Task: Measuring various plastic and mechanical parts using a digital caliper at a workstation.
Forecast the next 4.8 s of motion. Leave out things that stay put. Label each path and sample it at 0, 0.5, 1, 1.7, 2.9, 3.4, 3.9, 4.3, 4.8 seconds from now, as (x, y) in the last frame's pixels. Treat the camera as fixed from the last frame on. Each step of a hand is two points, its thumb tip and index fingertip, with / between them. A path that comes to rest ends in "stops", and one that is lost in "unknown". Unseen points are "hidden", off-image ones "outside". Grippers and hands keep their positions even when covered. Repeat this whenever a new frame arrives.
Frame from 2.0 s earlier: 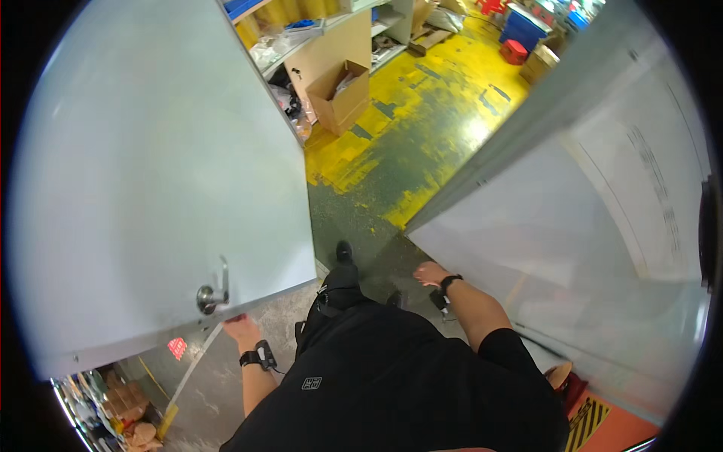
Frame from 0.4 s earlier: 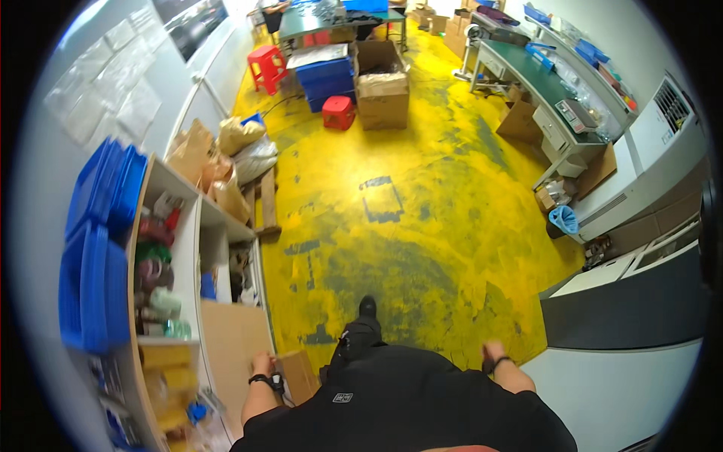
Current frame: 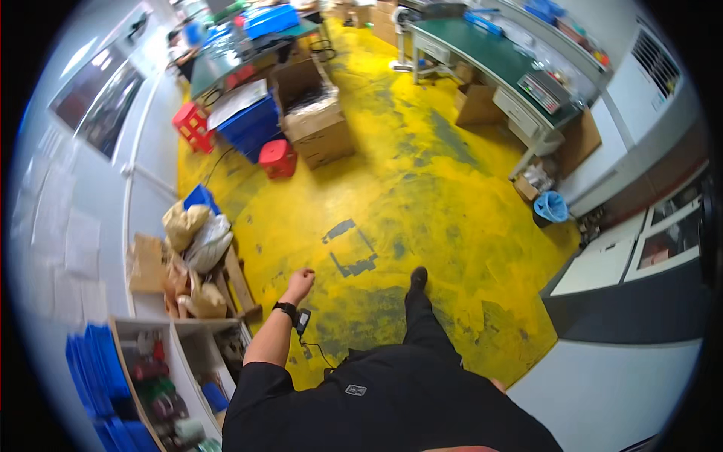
digital caliper: hidden hidden hidden hidden hidden (532, 12) outside (492, 28) (500, 33)
left hand: (314, 279)/(314, 277) (339, 249)/(339, 250) (380, 122)/(381, 123) (392, 108)/(393, 111) (416, 81)/(416, 85) (415, 87)/(415, 91) (428, 70)/(429, 73) (471, 22)/(476, 26) (488, 28)/(488, 29)
right hand: (480, 383)/(481, 386) (513, 208)/(510, 213) (521, 118)/(520, 122) (522, 61)/(522, 62) (538, 15)/(539, 19) (537, 10)/(535, 14) (528, 1)/(526, 4) (508, 30)/(505, 34) (514, 39)/(510, 42)

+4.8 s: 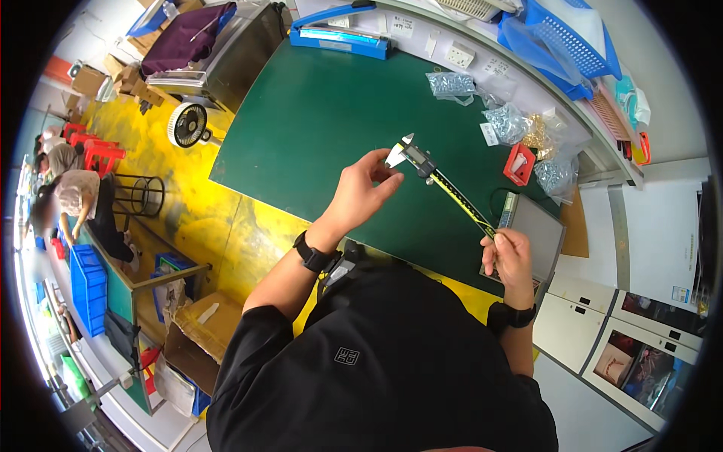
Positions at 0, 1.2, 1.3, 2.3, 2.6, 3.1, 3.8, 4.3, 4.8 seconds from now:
digital caliper: (446, 186) (455, 198) (456, 198) (486, 228) (504, 249) (508, 269) (514, 236) (504, 200) (507, 208)
small silver metal part: hidden hidden hidden hidden hidden hidden (454, 150) (453, 198) (457, 206)
left hand: (398, 177)/(394, 156) (403, 159)/(406, 172) (405, 161)/(408, 175) (379, 76)/(376, 93) (359, 0)/(356, 4) outside (443, 146)/(449, 142) (447, 196)/(460, 190) (447, 203)/(462, 202)
right hand: (498, 235)/(485, 245) (503, 239)/(492, 248) (503, 240)/(491, 248) (482, 239)/(491, 244) (499, 257)/(504, 265) (501, 278)/(505, 286) (511, 244)/(515, 256) (504, 211)/(514, 227) (508, 221)/(511, 237)

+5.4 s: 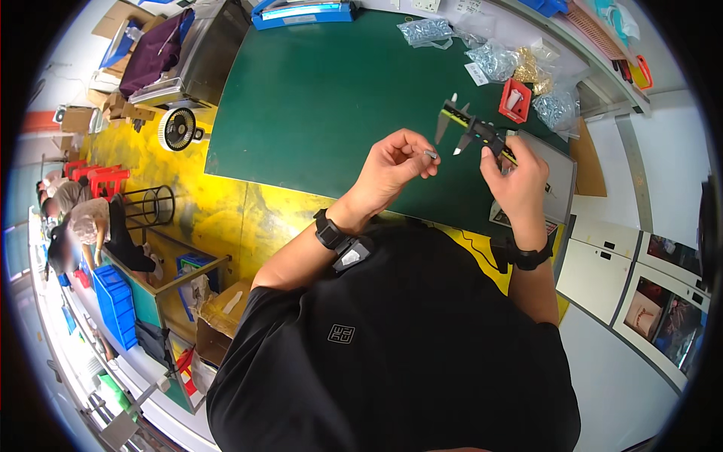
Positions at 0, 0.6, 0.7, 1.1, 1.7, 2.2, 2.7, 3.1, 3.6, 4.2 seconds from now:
digital caliper: (489, 137) (460, 142) (460, 142) (465, 143) (502, 102) (468, 118) (457, 104) (452, 117) (452, 123) (456, 129)
small silver metal part: (432, 155) (411, 143) (411, 143) (416, 142) (241, 107) (221, 113) (399, 119) (406, 124) (408, 130) (410, 134)
left hand: (427, 154)/(430, 150) (408, 143)/(411, 143) (408, 142)/(409, 144) (411, 140)/(414, 142) (236, 112)/(241, 110) (209, 121)/(214, 116) (388, 120)/(397, 126) (396, 123)/(408, 124) (397, 129)/(408, 132) (397, 134)/(411, 137)
right hand: (483, 149)/(502, 150) (459, 154)/(476, 137) (459, 156)/(475, 139) (461, 155)/(478, 141) (508, 118)/(508, 118) (479, 131)/(483, 134) (459, 119)/(474, 112) (457, 130)/(469, 120) (458, 137)/(471, 123) (462, 141)/(477, 130)

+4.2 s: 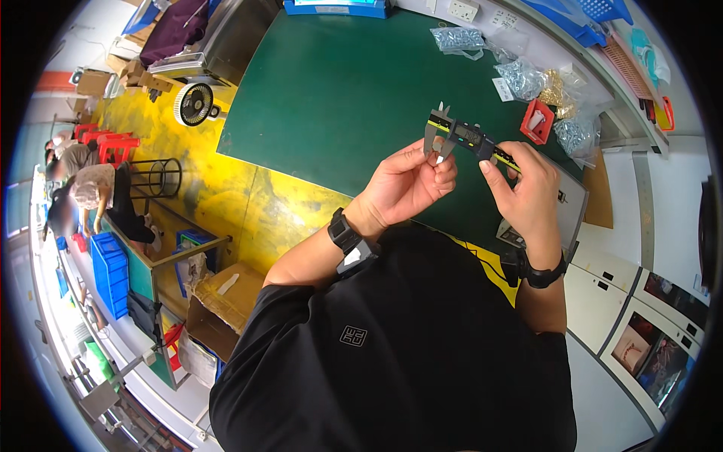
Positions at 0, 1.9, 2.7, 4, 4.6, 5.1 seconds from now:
digital caliper: (482, 147) (485, 153) (512, 145) (494, 162) stops
small silver metal part: (437, 146) (439, 151) (439, 160) (450, 162) stops
left hand: (423, 144)/(438, 149) (424, 148)/(436, 159) (437, 164)/(438, 157) (445, 166)/(428, 142) (442, 169)/(428, 143) (444, 173)/(432, 146)
right hand: (487, 160)/(503, 151) (486, 168)/(506, 157) (510, 162)/(522, 161) (493, 175)/(510, 166) stops

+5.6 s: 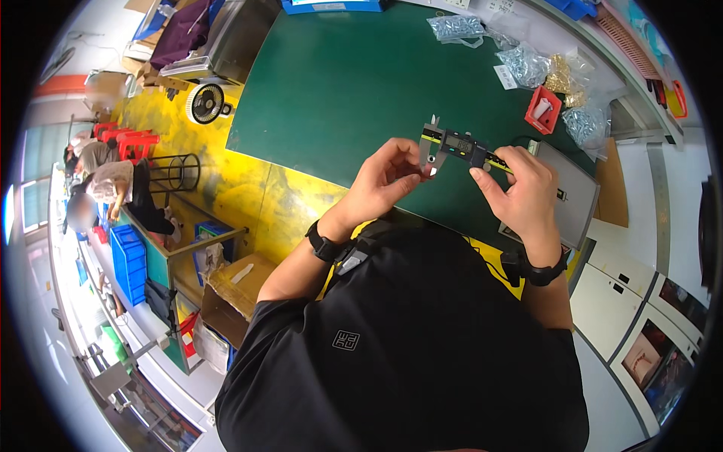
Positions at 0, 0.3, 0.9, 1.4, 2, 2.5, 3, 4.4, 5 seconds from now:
digital caliper: (479, 156) (474, 161) (415, 194) (321, 251) (302, 254) (360, 212) (388, 192) (393, 180) (372, 177)
small silver metal part: (432, 159) (430, 170) (374, 218) (302, 266) (281, 268) (325, 226) (350, 203) (355, 183) (340, 182)
left hand: (419, 174)/(421, 152) (412, 172)/(426, 167) (372, 213)/(379, 216) (297, 261)/(306, 265) (272, 260)/(283, 264) (330, 310)/(330, 310) (289, 380)/(290, 370) (268, 378)/(279, 356) (266, 368)/(275, 347)
right hand: (477, 170)/(499, 155) (475, 175)/(492, 158) (419, 206)/(434, 186) (328, 263)/(332, 245) (306, 267)/(312, 249) (364, 225)/(378, 209) (387, 204)/(405, 188) (394, 191)/(415, 182) (372, 188)/(391, 177)

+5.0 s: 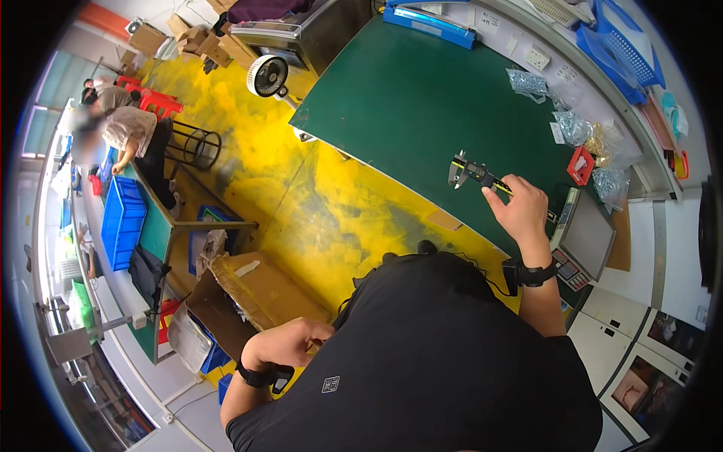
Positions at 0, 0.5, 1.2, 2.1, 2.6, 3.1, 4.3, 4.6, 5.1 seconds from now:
digital caliper: (489, 180) (448, 161) (433, 134) (436, 145) (430, 138) (403, 133) (425, 121) (409, 127) (398, 122)
small silver metal part: (456, 179) (414, 163) hidden hidden hidden hidden hidden hidden hidden
left hand: (327, 371)/(343, 345) (302, 372)/(311, 347) (243, 318)/(261, 277) (174, 228)/(198, 204) (129, 140)/(130, 141) (78, 123)/(83, 130) outside outside (293, 21)/(297, 23)
right hand: (489, 189)/(505, 184) (445, 170)/(462, 165) (429, 136)/(442, 139) (427, 143)/(439, 152) (419, 136)/(431, 153) (394, 135)/(407, 152) (416, 119)/(425, 136) (399, 124)/(405, 143) (387, 119)/(391, 139)

